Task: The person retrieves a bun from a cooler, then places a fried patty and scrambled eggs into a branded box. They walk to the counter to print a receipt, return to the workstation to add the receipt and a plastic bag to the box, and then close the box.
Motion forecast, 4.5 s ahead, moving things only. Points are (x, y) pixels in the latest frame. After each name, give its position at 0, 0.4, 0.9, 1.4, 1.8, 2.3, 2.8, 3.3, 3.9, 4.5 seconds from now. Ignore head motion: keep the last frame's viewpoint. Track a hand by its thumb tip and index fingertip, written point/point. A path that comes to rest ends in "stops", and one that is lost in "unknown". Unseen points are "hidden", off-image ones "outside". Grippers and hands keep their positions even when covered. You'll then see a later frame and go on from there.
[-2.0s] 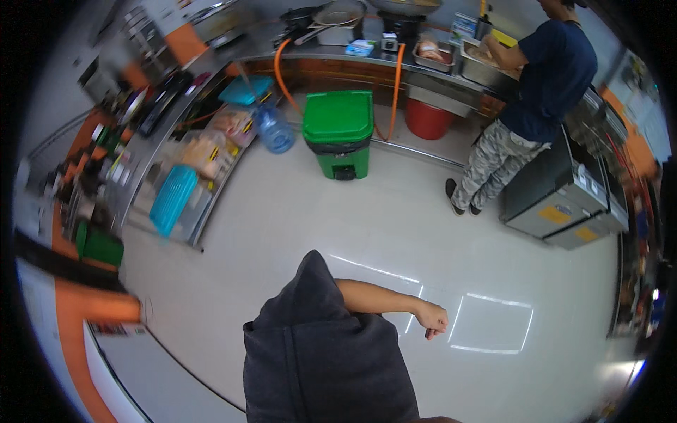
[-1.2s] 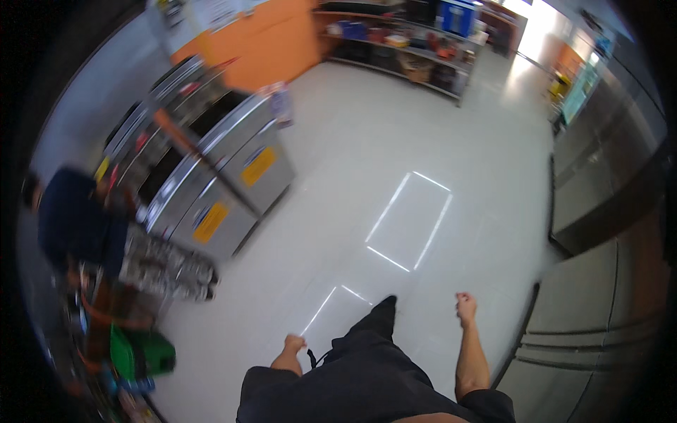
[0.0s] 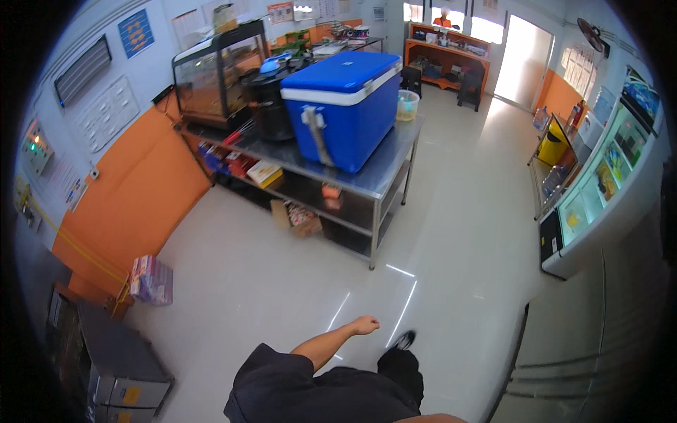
left hand: (375, 327)/(374, 328) (427, 258)/(417, 261) (467, 191)/(460, 199) (457, 137)/(451, 141) (447, 111)/(444, 115) (440, 90)/(438, 93) (434, 76)/(431, 78) (425, 66)/(423, 68) (402, 43)/(402, 44) (408, 41)/(407, 41)
right hand: (416, 414)/(414, 417) (481, 285)/(481, 290) (489, 204)/(488, 207) (481, 151)/(482, 155) (466, 102)/(465, 104) (461, 116)/(461, 118) (444, 62)/(443, 63) (440, 69)/(441, 70) (419, 43)/(420, 42) (422, 44)/(423, 45)

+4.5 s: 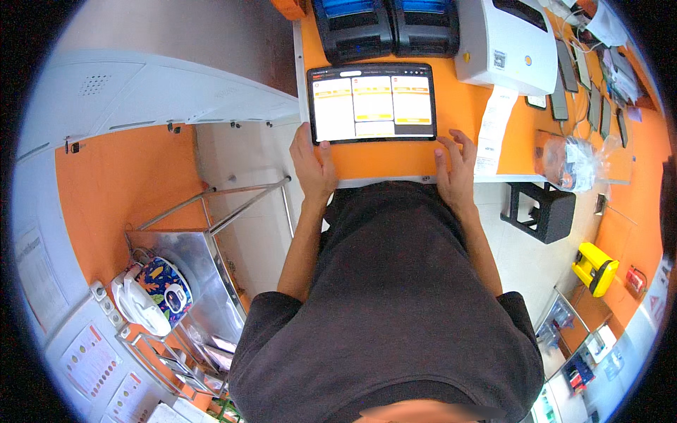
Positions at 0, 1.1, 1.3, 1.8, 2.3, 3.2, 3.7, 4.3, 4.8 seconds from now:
clear plastic bag with a packed box: (569, 164) (569, 164) (569, 164) (569, 164) (569, 164) (569, 164) (561, 155) (553, 125) (559, 135)
right hand: (437, 150)/(441, 138) (396, 122)/(402, 98) (399, 122)/(405, 99) (406, 134)/(408, 113) (415, 136)/(423, 116) (569, 194)/(581, 199) (579, 145)/(582, 141) (565, 88)/(563, 90) (577, 117)/(575, 113)

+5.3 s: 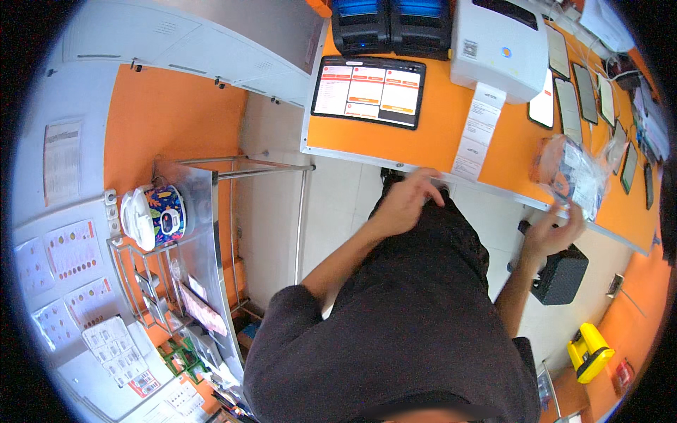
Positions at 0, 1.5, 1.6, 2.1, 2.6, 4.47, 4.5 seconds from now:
left hand: (430, 189)/(443, 183) (346, 133)/(315, 109) (346, 132)/(317, 109) (342, 129)/(317, 110) unknown
right hand: (559, 198)/(571, 198) (399, 126)/(397, 107) (406, 115)/(403, 98) (402, 109)/(401, 90) (402, 111)/(399, 96) (388, 138)/(387, 125) (389, 137)/(389, 124)

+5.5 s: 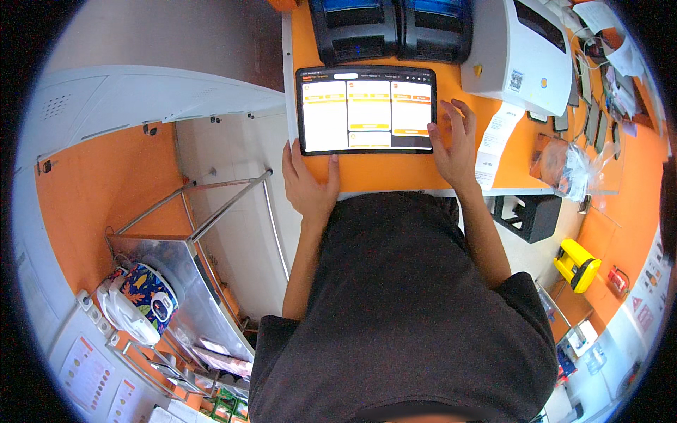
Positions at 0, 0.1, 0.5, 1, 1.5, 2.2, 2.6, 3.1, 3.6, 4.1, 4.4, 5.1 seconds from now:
clear plastic bag with a packed box: (563, 166) (563, 166) (563, 166) (563, 166) (563, 166) (563, 166) (563, 166) (563, 166) (563, 166) (563, 166) (563, 166) (548, 152)
right hand: (432, 127)/(443, 103) (431, 126)/(441, 101) (426, 122)/(434, 99) (422, 120)/(429, 97) (407, 121)/(413, 96) (513, 142)/(526, 141) (501, 122)/(518, 118) (492, 122)/(499, 112) (491, 146)/(493, 135) (475, 162)/(478, 153) (477, 175)/(483, 166) (582, 168)/(585, 166)

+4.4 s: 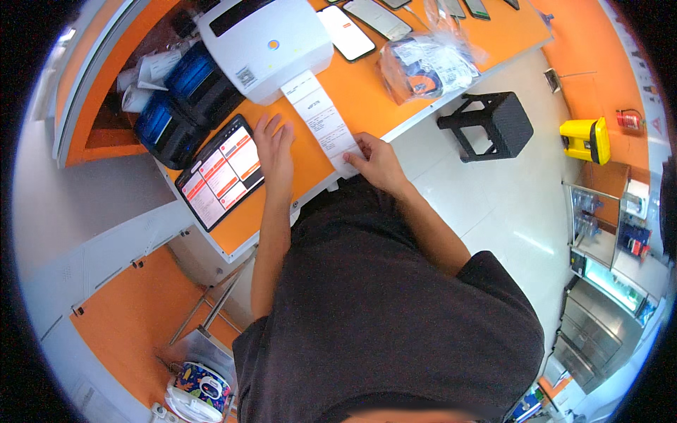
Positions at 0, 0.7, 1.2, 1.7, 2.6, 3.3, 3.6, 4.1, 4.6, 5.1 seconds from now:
clear plastic bag with a packed box: (428, 66) (414, 68) (427, 65) stops
long white printed label strip: (323, 123) (324, 124) (325, 124) (321, 126) (256, 129) stops
short white paper receipt: hidden (154, 125) (154, 125) (154, 125) (154, 125) (159, 111) (141, 125) (137, 137) (129, 122) (140, 80)
left hand: (286, 126)/(267, 117) (296, 110)/(298, 112) (305, 109)/(306, 109) (319, 119)/(315, 114) (331, 165)/(329, 158) (235, 149)/(224, 137) (235, 137)/(217, 117) (241, 137)/(220, 114) (239, 144)/(223, 124) (230, 144)/(220, 131)
right hand: (349, 151)/(353, 138) (452, 47)/(458, 43) (403, 80)/(419, 67) (334, 109)/(337, 90) (230, 126)/(225, 107) (171, 111)/(168, 79) (152, 113)/(141, 90) (157, 143)/(146, 117) (139, 112)/(144, 95) (207, 115)/(207, 102)

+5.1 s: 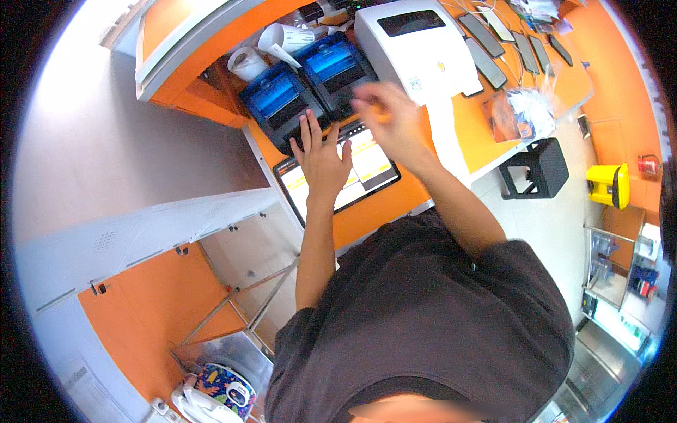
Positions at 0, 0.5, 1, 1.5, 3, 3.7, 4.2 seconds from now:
left hand: (346, 143)/(336, 126) (300, 211)/(297, 205) (328, 218)/(326, 214) (336, 322)/(326, 317) (462, 398)/(464, 395) outside outside
right hand: (358, 105)/(360, 92) (421, 161)/(428, 151) (426, 149)/(430, 144) (373, 275)/(373, 266) outside outside outside

